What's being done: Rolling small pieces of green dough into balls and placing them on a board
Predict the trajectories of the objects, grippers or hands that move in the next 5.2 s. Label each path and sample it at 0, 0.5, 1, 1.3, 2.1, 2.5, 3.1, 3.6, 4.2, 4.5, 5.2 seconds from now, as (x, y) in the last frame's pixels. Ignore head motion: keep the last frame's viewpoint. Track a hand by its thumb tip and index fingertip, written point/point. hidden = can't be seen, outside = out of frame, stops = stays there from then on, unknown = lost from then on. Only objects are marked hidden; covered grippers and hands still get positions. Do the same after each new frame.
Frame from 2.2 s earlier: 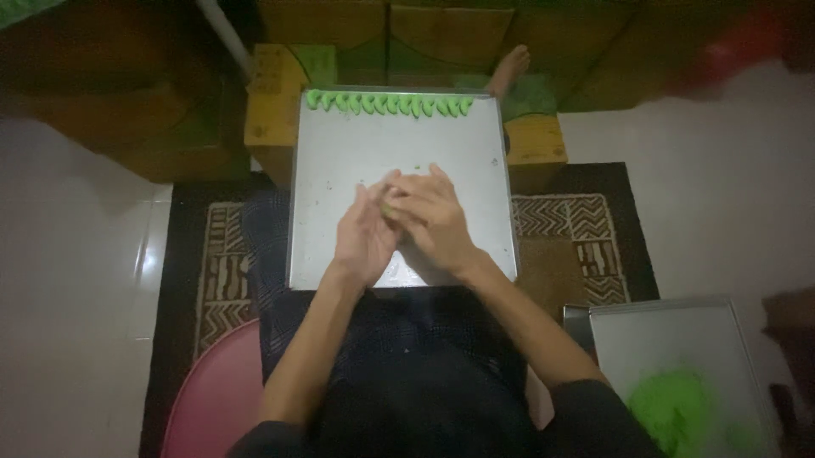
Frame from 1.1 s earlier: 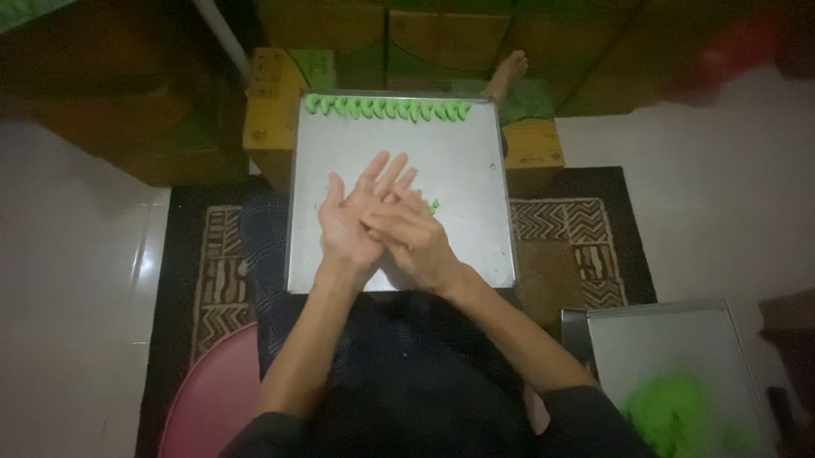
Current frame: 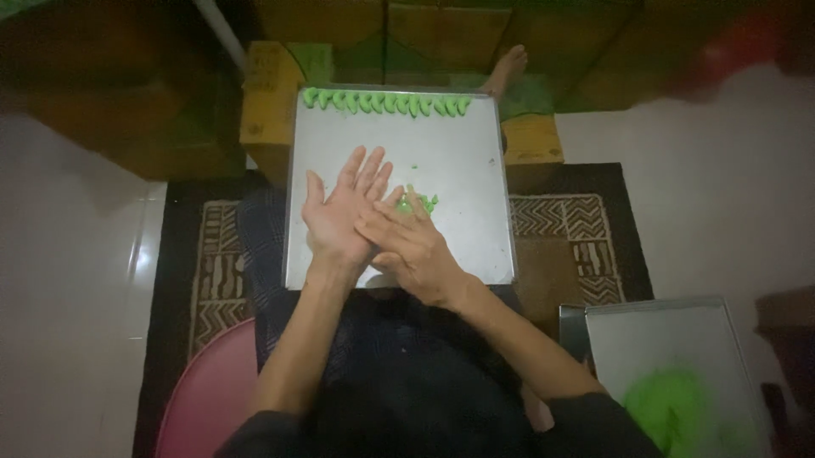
green dough piece (crescent): hidden (367, 219) (372, 215) (383, 212) hidden hidden (400, 205) (404, 210) (393, 209) (370, 229) (354, 232)
left hand: (308, 172)/(366, 148) (329, 169)/(390, 152) (319, 169)/(380, 150) (346, 173)/(390, 163) (393, 205)/(400, 207) (395, 207)/(405, 206) (388, 201)/(398, 209) (393, 202)/(405, 213) (365, 192)/(404, 189) (331, 184)/(390, 164) (317, 182)/(376, 160)
right hand: (372, 254)/(359, 221) (383, 246)/(365, 206) (397, 221)/(384, 196) (397, 218)/(390, 207) (406, 216)/(399, 203) (406, 212)/(400, 200) (410, 214)/(401, 194) (401, 217)/(398, 194) (401, 212)/(399, 198) (380, 242)/(373, 223) (376, 264)/(358, 229)

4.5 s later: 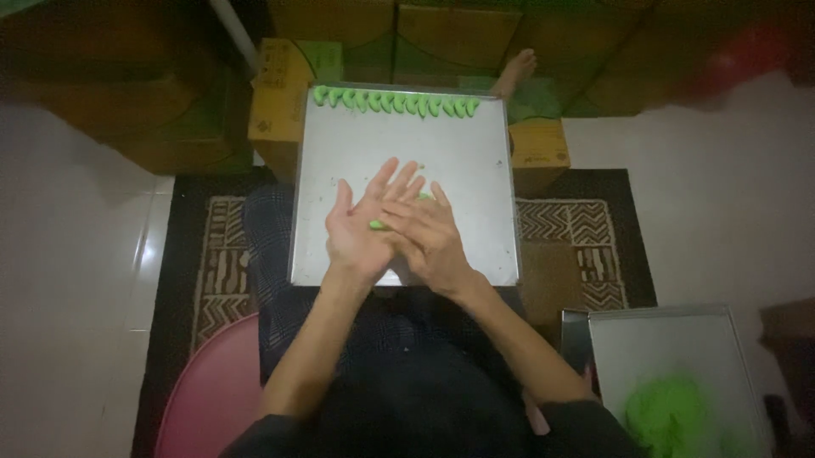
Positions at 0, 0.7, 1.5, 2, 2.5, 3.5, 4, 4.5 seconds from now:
green dough piece (crescent): (378, 225) (362, 228) (402, 213) (408, 211) (437, 169) (493, 100) (489, 104) (484, 108)
left hand: (339, 179)/(398, 161) (325, 178)/(384, 157) (390, 197)/(407, 195) (393, 206)/(402, 201) (391, 201)/(397, 189) (380, 206)/(387, 196) (376, 208)/(383, 198) (383, 215)/(389, 204)
right hand: (386, 238)/(380, 220) (383, 261)/(365, 225) (408, 217)/(402, 201) (409, 217)/(404, 196) (454, 177)/(450, 163) (490, 103)/(488, 88) (468, 127)/(470, 106) (421, 218)/(413, 197)

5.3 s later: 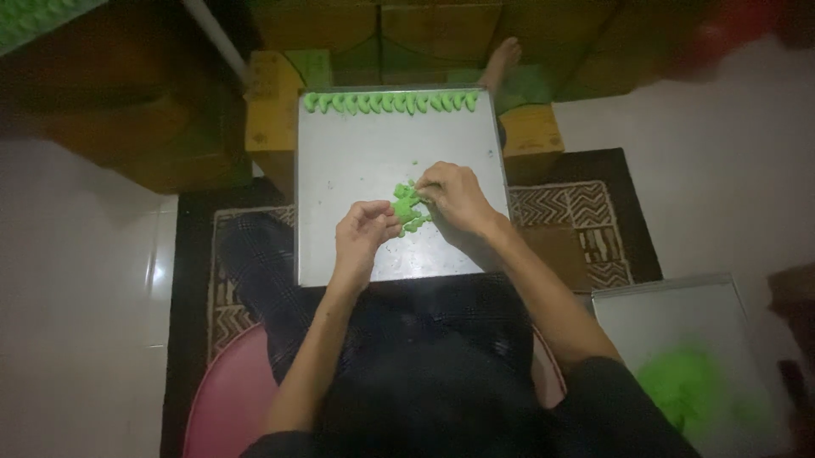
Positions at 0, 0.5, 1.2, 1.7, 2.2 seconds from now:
small green dough lump: (422, 195) (420, 187) (404, 199) stops
left hand: (382, 217)/(387, 206) (383, 217)/(388, 206) (395, 196)/(401, 190) (396, 196)/(398, 190) (393, 197)/(402, 196)
right hand: (421, 192)/(419, 186) (424, 187)/(420, 182) (412, 206)/(405, 189) (419, 203)/(410, 188) (405, 207)/(400, 188)

